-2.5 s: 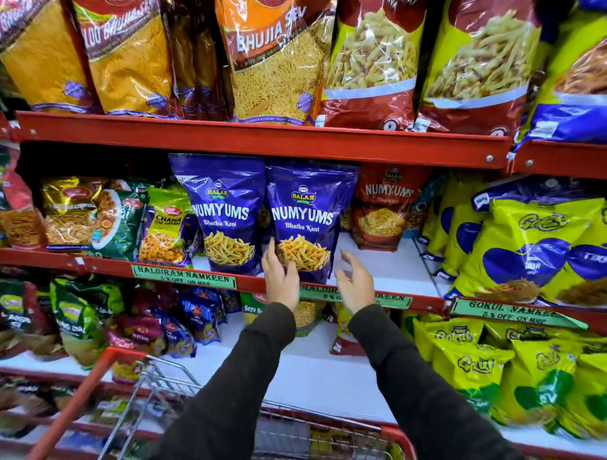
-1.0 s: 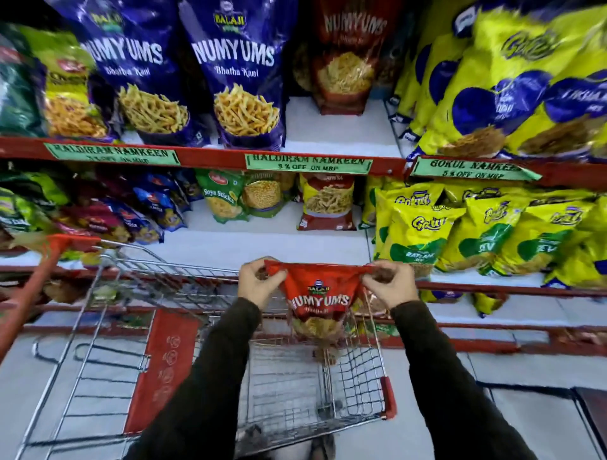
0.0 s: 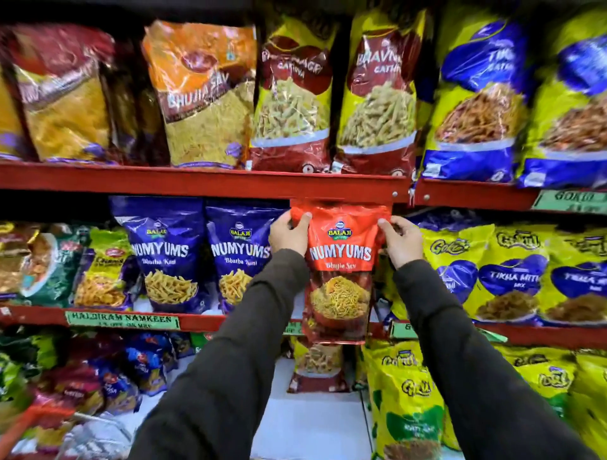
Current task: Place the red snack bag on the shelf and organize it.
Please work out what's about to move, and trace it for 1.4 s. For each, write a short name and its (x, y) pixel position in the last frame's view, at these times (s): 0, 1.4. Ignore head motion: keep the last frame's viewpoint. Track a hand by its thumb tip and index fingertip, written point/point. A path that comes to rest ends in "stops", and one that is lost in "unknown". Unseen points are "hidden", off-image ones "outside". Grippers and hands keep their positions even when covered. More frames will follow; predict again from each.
red Numyums snack bag: (339, 270) (330, 256)
left hand: (311, 211)/(309, 218) (308, 288)/(310, 271)
right hand: (379, 217)/(375, 220) (357, 282)/(348, 279)

